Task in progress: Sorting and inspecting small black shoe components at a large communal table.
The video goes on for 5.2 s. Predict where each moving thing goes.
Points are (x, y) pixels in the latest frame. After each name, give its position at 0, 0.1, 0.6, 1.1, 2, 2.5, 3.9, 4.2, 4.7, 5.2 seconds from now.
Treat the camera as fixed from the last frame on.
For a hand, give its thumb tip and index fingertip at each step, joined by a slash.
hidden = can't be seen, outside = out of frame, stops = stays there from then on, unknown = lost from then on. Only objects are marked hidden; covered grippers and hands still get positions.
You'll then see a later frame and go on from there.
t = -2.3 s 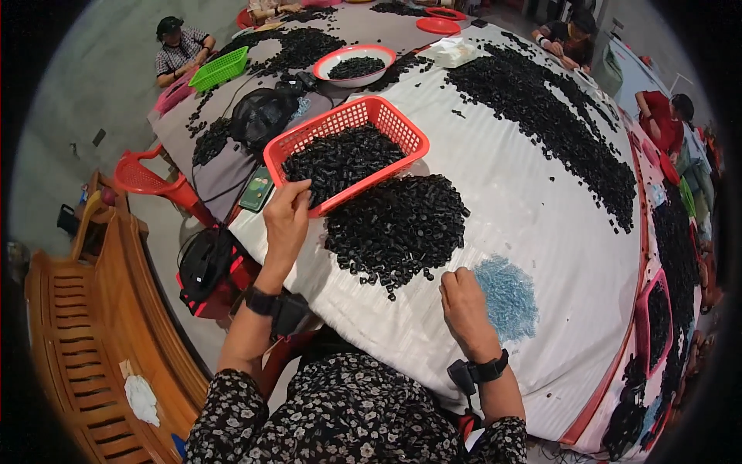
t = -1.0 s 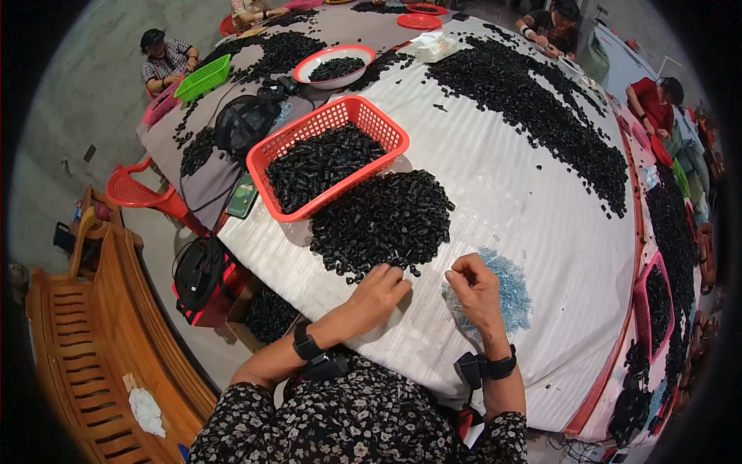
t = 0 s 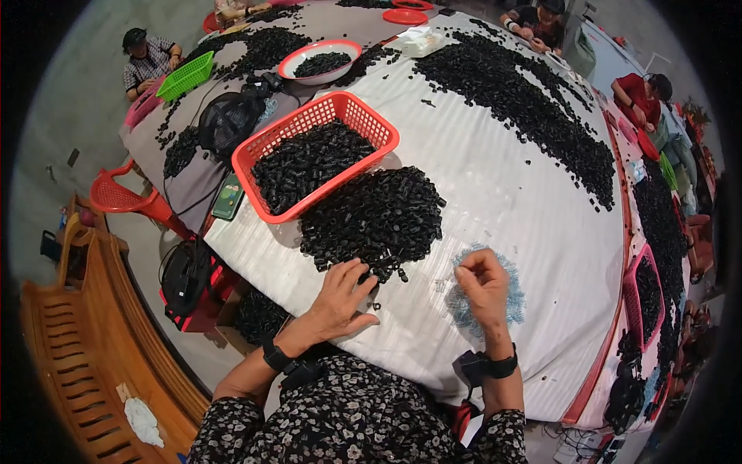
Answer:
small black plastic shell: hidden hidden hidden hidden (308, 239) (370, 275) (379, 286) (384, 288) (379, 284) (387, 297)
tiny translucent blue insert: (457, 268) (463, 268) (450, 265) (432, 280) (410, 288) (397, 280) (385, 291) (386, 292) (395, 288) (393, 295)
left hand: (375, 317)/(374, 278) (377, 316)/(375, 282) (383, 281)/(389, 271) (410, 286)/(411, 278) (309, 245)/(304, 236) (365, 278)/(368, 271) (380, 288)/(383, 277) (378, 289)/(384, 281) (377, 288)/(382, 278) (382, 299)/(387, 293)
right hand: (458, 271)/(464, 270) (463, 269)/(470, 268) (450, 266)/(457, 265) (432, 281)/(439, 279) (412, 288)/(419, 287) (398, 281)/(402, 275) (388, 298)/(391, 293) (391, 295)/(392, 293) (402, 287)/(402, 282) (397, 294)/(399, 291)

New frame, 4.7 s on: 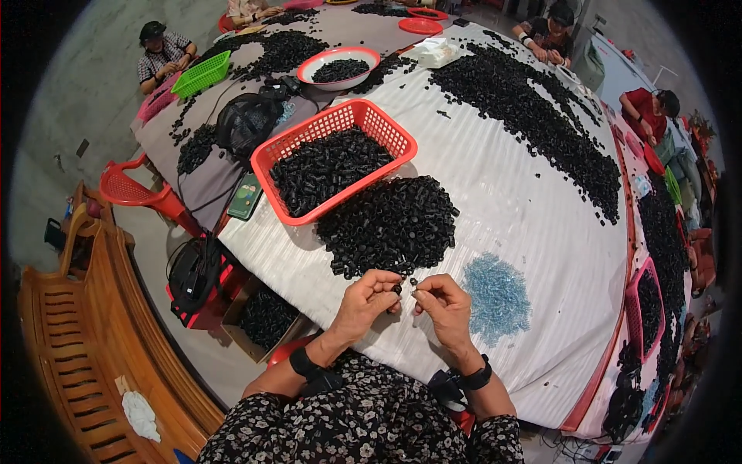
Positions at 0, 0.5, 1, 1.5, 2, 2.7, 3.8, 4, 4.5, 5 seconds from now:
small black plastic shell: (397, 289) (404, 302) (412, 308) (413, 312) (381, 291) (389, 299) (397, 312) (395, 310) (389, 305) (334, 251)
small black plastic cap: hidden hidden hidden hidden hidden (410, 299) (399, 313) hidden hidden hidden
left hand: (395, 293)/(400, 283) (399, 304)/(403, 298) (408, 307)/(412, 303) (408, 312)/(412, 309) (375, 287)/(381, 285) (384, 298)/(391, 293) (401, 315)/(399, 315) (399, 313)/(397, 314) (395, 306)/(391, 309) (335, 257)/(335, 254)
right hand: (419, 293)/(420, 288) (415, 299)/(416, 297) (415, 315)/(421, 310) (413, 322)/(425, 314) (394, 320)/(393, 309) (414, 302)/(411, 298) (405, 326)/(405, 316) (400, 326)/(404, 313) (396, 318)/(398, 298) (453, 298)/(452, 296)

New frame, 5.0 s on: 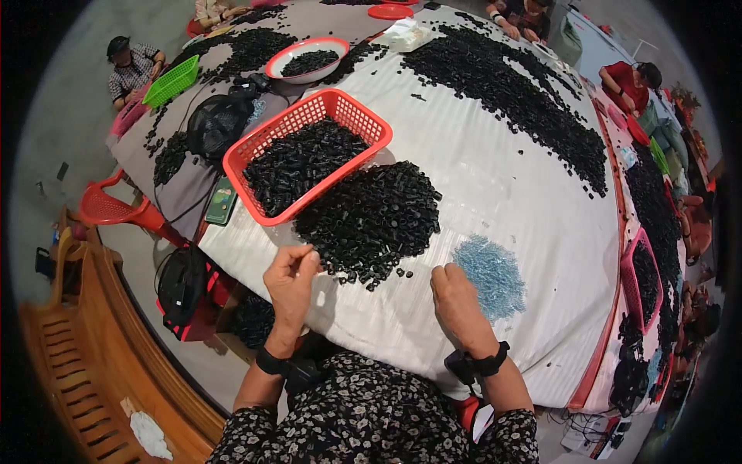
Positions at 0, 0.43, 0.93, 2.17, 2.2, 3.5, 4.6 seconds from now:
small black plastic shell: hidden hidden hidden (364, 295) (364, 296) (383, 294) (386, 299)
left hand: (314, 256)/(314, 252) (276, 199)/(274, 187) (362, 274)/(368, 261) (354, 298)/(359, 291) (353, 297)/(359, 290) (379, 296)/(383, 290) (389, 305)/(386, 296)
right hand: (442, 285)/(441, 283) (440, 287)/(442, 284) (427, 290)/(430, 286) (420, 303)/(422, 300) (420, 303)/(422, 300) (400, 295)/(402, 294) (400, 296)/(402, 293)

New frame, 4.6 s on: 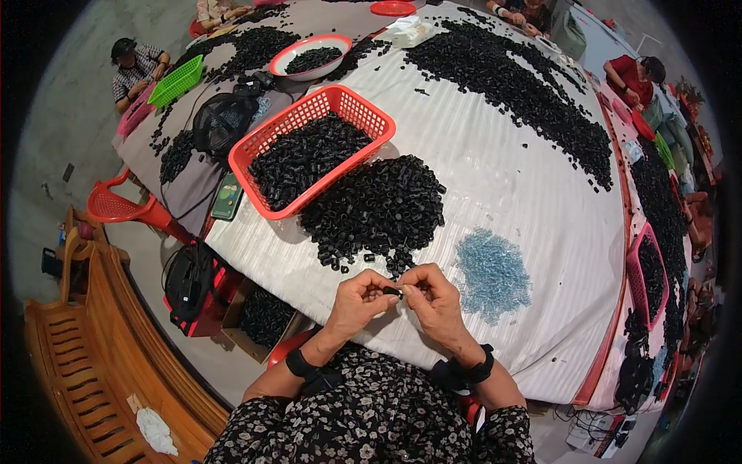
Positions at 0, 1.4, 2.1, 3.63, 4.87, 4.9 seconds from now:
small black plastic shell: (392, 291) (395, 301) (406, 340) (408, 338) (412, 328) (412, 328)
left hand: (395, 297)/(391, 288) (394, 305)/(398, 298) (402, 340)/(405, 337) (405, 338)/(404, 338) (408, 325)/(407, 329) (407, 323)/(407, 328)
right hand: (405, 288)/(407, 284) (403, 303)/(408, 302) (406, 349)/(418, 341) (409, 342)/(418, 338) (415, 335)/(422, 329) (416, 335)/(422, 329)

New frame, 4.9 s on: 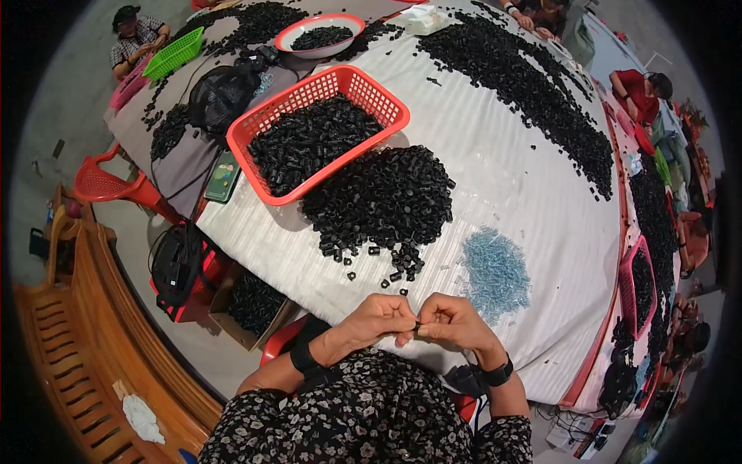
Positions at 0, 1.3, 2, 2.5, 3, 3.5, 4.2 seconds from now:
small black plastic shell: (416, 326) (404, 322) (403, 332) (402, 338) (403, 331) stops
left hand: (412, 321)/(410, 325) (398, 319)/(403, 320) (397, 327)/(403, 328) (397, 333)/(403, 335) (398, 326)/(405, 328) (393, 322)/(400, 323) (395, 319)/(400, 323)
right hand: (421, 334)/(427, 327) (447, 270)/(453, 267) (421, 274)/(426, 270) (379, 260)/(379, 257) (437, 241)/(438, 234) (437, 259)/(440, 256) (419, 286)/(425, 281)

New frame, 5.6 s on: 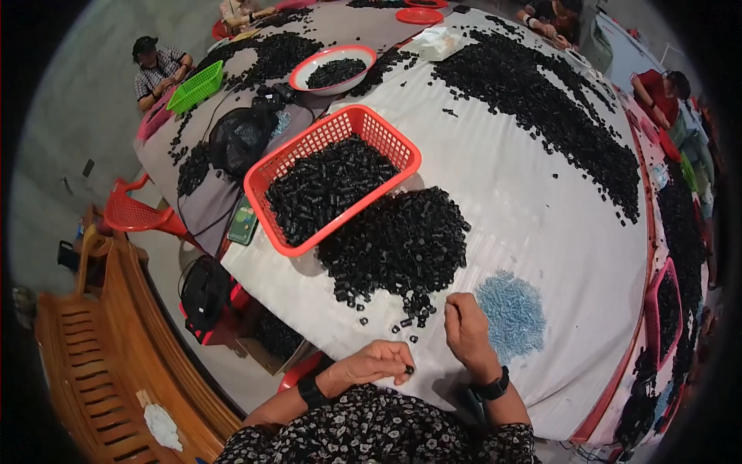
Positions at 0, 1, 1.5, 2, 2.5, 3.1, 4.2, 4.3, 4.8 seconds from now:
small black plastic shell: (409, 370) (418, 343) (400, 330) (402, 325) (397, 325) (382, 325) (404, 346) (406, 344) (397, 334)
small black plastic piece: hidden (451, 298) (451, 298) (449, 302) (446, 306) (445, 312) stops
tiny translucent blue insert: (448, 302) (427, 343) hidden hidden hidden hidden hidden hidden hidden
left hand: (403, 366)/(409, 368) (411, 340)/(418, 339) (393, 331)/(399, 328) (395, 326)/(402, 321) (390, 328)/(396, 324) (375, 324)/(380, 321) (401, 347)/(405, 344) (404, 345)/(405, 344) (400, 334)/(396, 335)
right hand: (450, 309)/(451, 301) (434, 342)/(435, 337) (461, 323)/(463, 321) (450, 304)/(453, 298) (448, 315)/(446, 303) (418, 343)/(418, 339) (415, 346)/(413, 343) (416, 345)/(415, 342) (399, 348)/(402, 333)

